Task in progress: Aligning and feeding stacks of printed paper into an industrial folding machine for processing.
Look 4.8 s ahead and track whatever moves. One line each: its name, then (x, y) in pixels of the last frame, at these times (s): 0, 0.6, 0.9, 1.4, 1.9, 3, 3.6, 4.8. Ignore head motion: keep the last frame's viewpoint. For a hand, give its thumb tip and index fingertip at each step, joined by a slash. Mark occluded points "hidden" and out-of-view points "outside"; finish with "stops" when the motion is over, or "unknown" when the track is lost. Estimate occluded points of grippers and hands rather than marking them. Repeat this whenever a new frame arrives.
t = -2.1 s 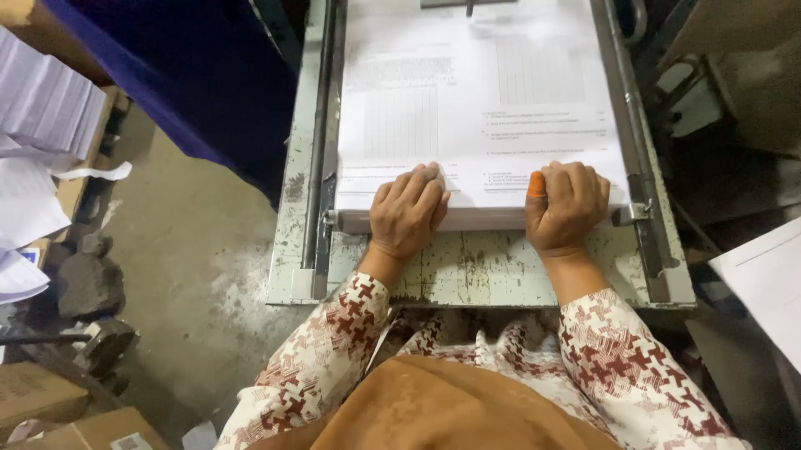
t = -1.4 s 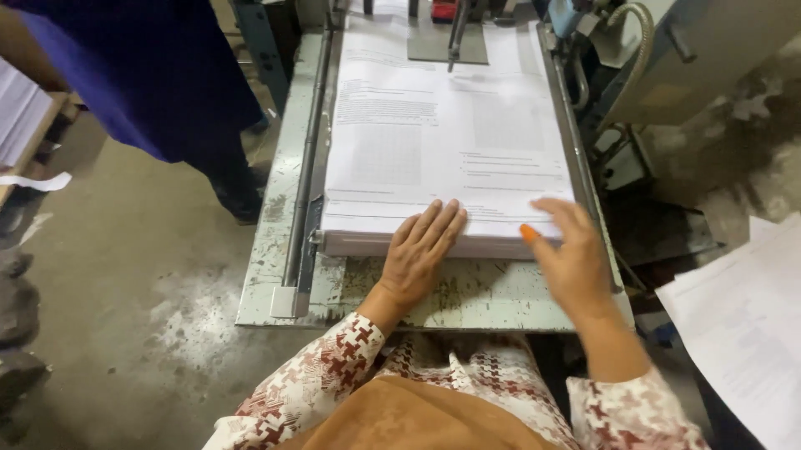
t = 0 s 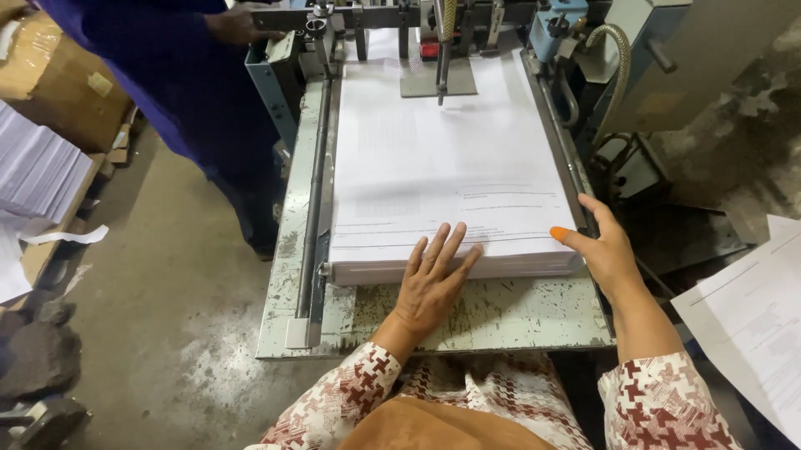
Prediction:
left hand: (463, 270)/(480, 247) (470, 278)/(490, 255) (468, 274)/(483, 251) (467, 271)/(484, 249) (463, 270)/(484, 247) (480, 284)/(486, 251) (473, 276)/(486, 250) (476, 283)/(492, 256)

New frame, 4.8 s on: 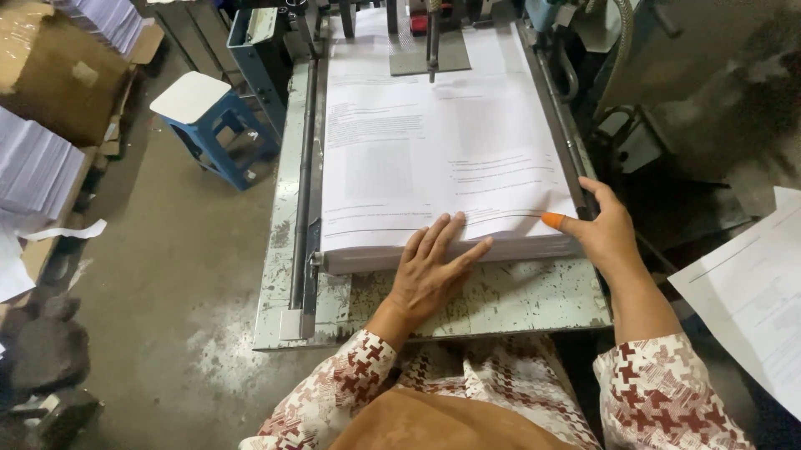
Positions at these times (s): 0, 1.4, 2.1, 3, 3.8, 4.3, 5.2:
left hand: (472, 268)/(487, 240) (466, 258)/(483, 235) (474, 267)/(487, 244) (475, 267)/(484, 235) (481, 271)/(487, 235) (486, 280)/(489, 236) (484, 277)/(489, 238)

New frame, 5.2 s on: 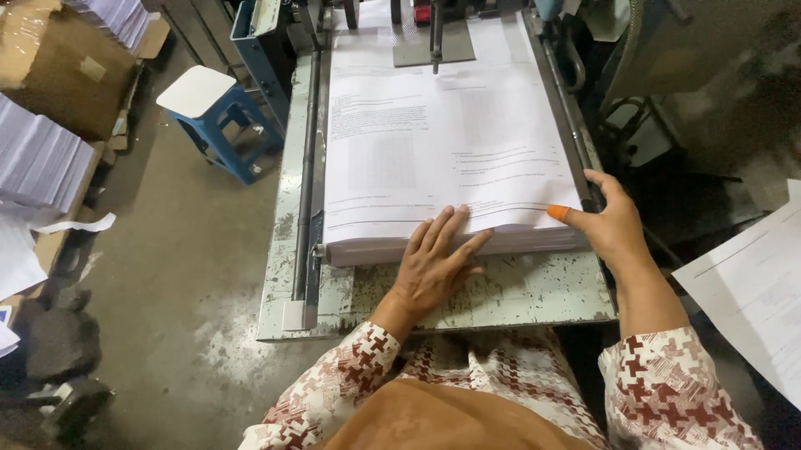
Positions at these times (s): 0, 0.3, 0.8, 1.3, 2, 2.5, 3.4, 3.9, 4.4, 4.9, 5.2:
left hand: (486, 269)/(491, 230) (483, 265)/(493, 230) (487, 267)/(492, 229) (487, 272)/(495, 232) (488, 273)/(497, 232) (488, 267)/(495, 228) (486, 267)/(496, 232) (486, 264)/(494, 227) (485, 264)/(496, 232) (474, 254)/(493, 230) (479, 257)/(494, 230)

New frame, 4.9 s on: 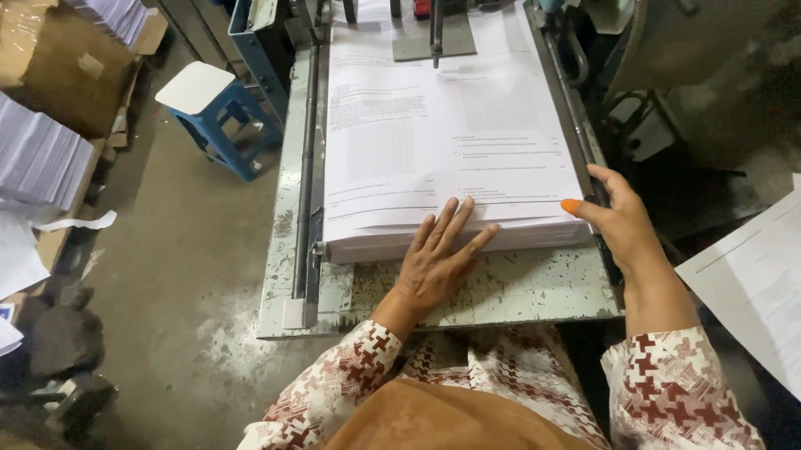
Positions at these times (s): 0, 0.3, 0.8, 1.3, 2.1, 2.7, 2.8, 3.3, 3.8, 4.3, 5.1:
left hand: (474, 251)/(494, 226) (479, 254)/(495, 226) (478, 253)/(496, 226) (456, 251)/(492, 227) (468, 258)/(488, 231) (476, 258)/(497, 229) (478, 260)/(493, 228) (476, 255)/(493, 225) (474, 253)/(494, 226) (483, 261)/(497, 230) (488, 265)/(496, 228)
right hand: (566, 203)/(586, 165) (562, 210)/(584, 164) (560, 213)/(588, 164) (561, 196)/(599, 149) (423, 159)/(448, 103) (541, 201)/(588, 160) (543, 201)/(590, 162) (551, 210)/(591, 162) (548, 206)/(588, 164) (546, 211)/(589, 165) (546, 213)/(589, 166)

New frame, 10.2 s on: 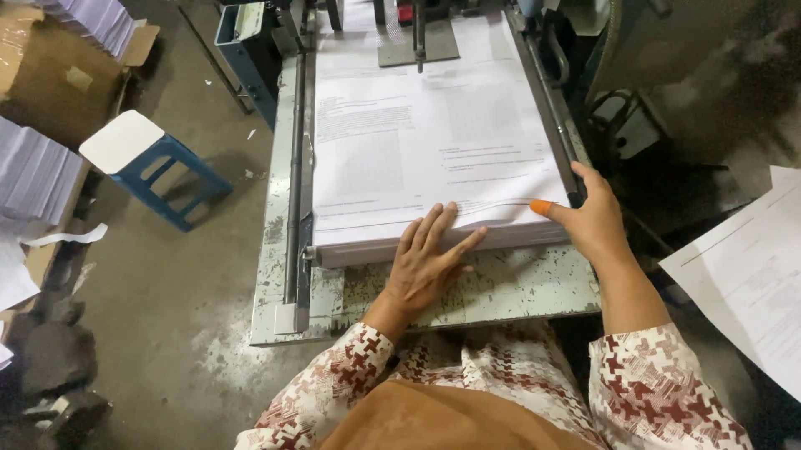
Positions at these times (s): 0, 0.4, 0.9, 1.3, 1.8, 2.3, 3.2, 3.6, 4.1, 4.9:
right hand: (537, 210)/(575, 168) (541, 202)/(573, 166) (536, 210)/(574, 168) (538, 209)/(575, 167) (537, 212)/(576, 170) (539, 209)/(574, 168) (534, 208)/(574, 169) (537, 208)/(573, 168) (534, 208)/(574, 171) (521, 198)/(580, 164)

